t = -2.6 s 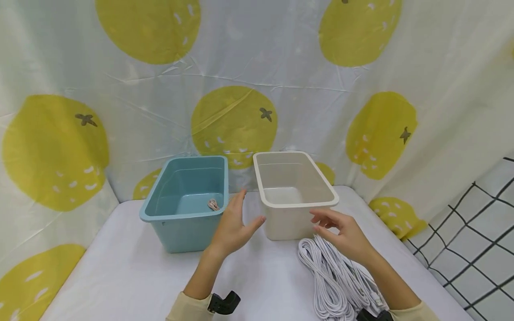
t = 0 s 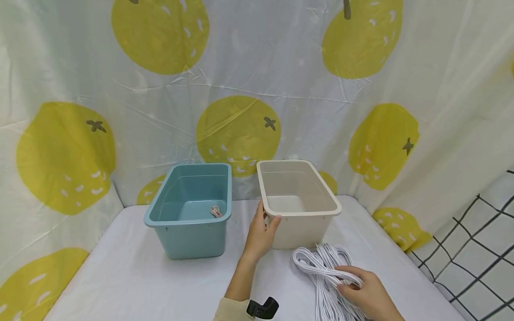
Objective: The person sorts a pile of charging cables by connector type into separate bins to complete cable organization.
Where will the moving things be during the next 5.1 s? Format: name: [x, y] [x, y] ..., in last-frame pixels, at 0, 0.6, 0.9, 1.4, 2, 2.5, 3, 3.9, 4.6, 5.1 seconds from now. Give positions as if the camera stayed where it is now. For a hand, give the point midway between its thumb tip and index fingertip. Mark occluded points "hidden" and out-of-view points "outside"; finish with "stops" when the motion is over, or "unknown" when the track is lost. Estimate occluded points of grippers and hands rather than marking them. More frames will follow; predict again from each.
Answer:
coiled white charging cable: [328, 269] [341, 252] [340, 237] [333, 208] [315, 183] [302, 190] hidden hidden hidden hidden
right hand: [342, 280] [358, 261] [358, 245] [348, 215] [328, 189] [319, 184] [322, 187] [336, 204] [353, 232] [357, 253]

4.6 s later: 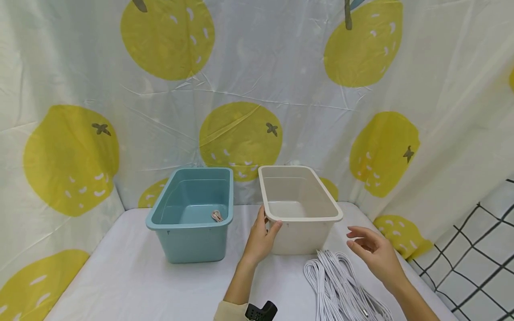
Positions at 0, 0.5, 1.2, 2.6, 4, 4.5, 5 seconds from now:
coiled white charging cable: hidden [359, 286] [357, 290] [373, 272] [350, 206] [326, 193] [308, 187]
right hand: [354, 237] [358, 259] [361, 276] [377, 267] [354, 206] [330, 193] [313, 187]

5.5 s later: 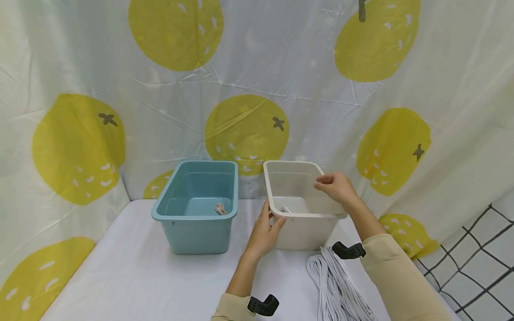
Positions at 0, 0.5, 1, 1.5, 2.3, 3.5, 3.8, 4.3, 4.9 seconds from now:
coiled white charging cable: [349, 284] [349, 284] [349, 284] [349, 284] [349, 284] [349, 284] [348, 283] [355, 279] [378, 266]
right hand: [321, 183] [323, 186] [332, 197] [344, 211] [357, 243] [353, 268] [349, 276] [355, 272] [378, 257]

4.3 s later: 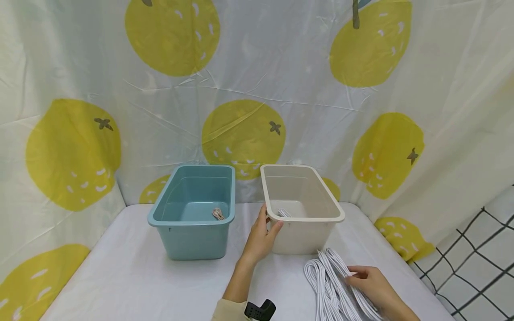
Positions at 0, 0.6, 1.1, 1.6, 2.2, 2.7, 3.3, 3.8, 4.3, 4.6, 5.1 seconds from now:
coiled white charging cable: [352, 283] [375, 269] [379, 243] [368, 228] [346, 208] [322, 192] [289, 213] stops
right hand: [352, 275] [375, 260] [377, 235] [365, 221] [343, 204] [320, 188] [317, 181] [321, 186] [326, 190] [331, 193] [338, 200]

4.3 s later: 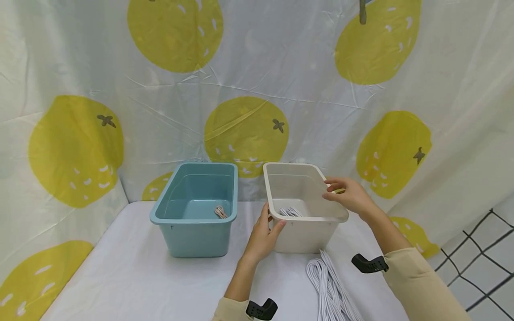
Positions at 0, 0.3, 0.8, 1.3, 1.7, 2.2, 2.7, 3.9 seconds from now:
coiled white charging cable: [341, 286] [341, 286] [341, 286] [341, 286] [341, 286] [341, 286] [341, 286] [351, 286]
right hand: [330, 189] [335, 193] [342, 200] [348, 214] [348, 234] [348, 260] [347, 278] [350, 280]

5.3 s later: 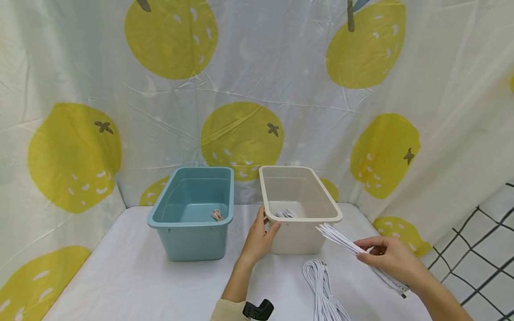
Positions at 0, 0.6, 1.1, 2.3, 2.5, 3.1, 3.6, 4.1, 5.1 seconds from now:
coiled white charging cable: [361, 256] [344, 219] [324, 202] [293, 210] stops
right hand: [361, 253] [344, 218] [327, 201] [316, 184] [316, 185] [320, 190] [327, 203] [334, 220] [328, 274]

